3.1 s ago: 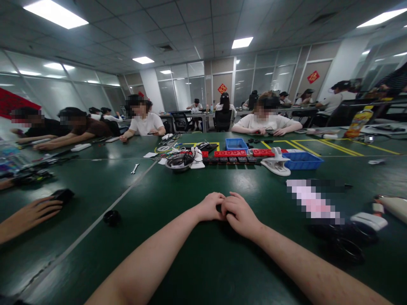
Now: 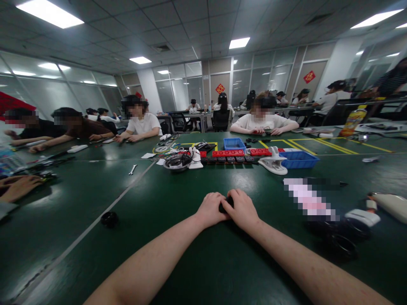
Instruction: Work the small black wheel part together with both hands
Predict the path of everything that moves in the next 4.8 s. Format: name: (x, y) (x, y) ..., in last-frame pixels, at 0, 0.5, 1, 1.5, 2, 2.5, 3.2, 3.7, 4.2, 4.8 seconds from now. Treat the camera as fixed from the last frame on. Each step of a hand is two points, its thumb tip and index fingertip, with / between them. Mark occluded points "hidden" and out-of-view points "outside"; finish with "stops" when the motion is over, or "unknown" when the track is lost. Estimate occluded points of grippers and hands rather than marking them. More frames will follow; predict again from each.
right hand: (225, 199)/(228, 200) (227, 210)/(223, 213) (229, 210)/(225, 215) (226, 203)/(222, 194) (224, 202)/(226, 198) (228, 209)/(222, 211) (223, 202)/(222, 200) (224, 200)/(222, 198) (225, 202)/(225, 199) (228, 210)/(220, 207)

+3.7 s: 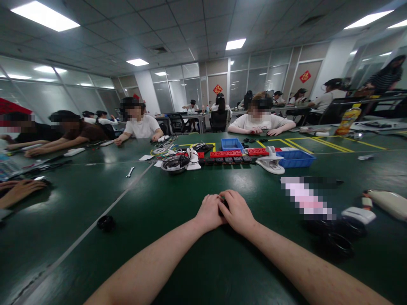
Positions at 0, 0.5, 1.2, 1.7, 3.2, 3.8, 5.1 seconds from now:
left hand: (228, 215)/(226, 203) (228, 216)/(224, 206) (223, 218)/(224, 207) (227, 223)/(228, 203) (223, 219)/(225, 212) (229, 220)/(226, 204) (224, 218)/(224, 208)
right hand: (221, 201)/(219, 199) (222, 203)/(222, 200) (225, 211)/(218, 209) (221, 208)/(219, 201) (225, 215)/(220, 221) (217, 205)/(220, 201) (226, 210)/(217, 207)

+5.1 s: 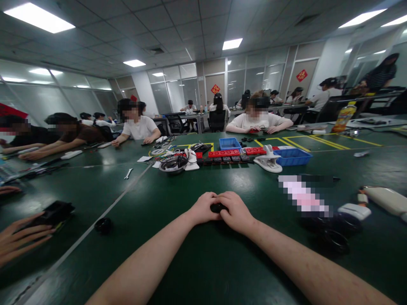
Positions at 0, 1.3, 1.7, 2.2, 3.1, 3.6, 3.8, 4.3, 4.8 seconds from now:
right hand: (224, 209)/(215, 207) (219, 201)/(221, 195) (220, 202)/(222, 200) (224, 211)/(219, 217) (223, 204)/(218, 198) (218, 202)/(223, 198) (218, 202)/(223, 199) (223, 208)/(217, 204) (224, 212)/(220, 221)

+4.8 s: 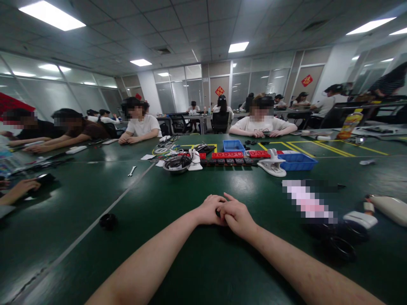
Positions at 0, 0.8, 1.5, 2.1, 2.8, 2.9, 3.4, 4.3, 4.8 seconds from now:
small black wheel part: (220, 212) (226, 207) (224, 209) (225, 211) (226, 207) (225, 206) (222, 210) (226, 208) (225, 205)
left hand: (225, 225)/(229, 212) (230, 219)/(227, 208) (228, 221)/(227, 208) (228, 225)/(229, 207) (231, 218)/(226, 208) (230, 219)/(226, 208) (224, 218)/(225, 210) (230, 219)/(226, 209) (230, 217)/(224, 206)
right hand: (229, 214)/(224, 222) (225, 202)/(228, 203) (225, 207)/(222, 207) (222, 212)/(219, 207) (222, 201)/(231, 202) (222, 202)/(231, 202) (227, 211)/(221, 209) (224, 203)/(224, 196) (223, 202)/(227, 200)

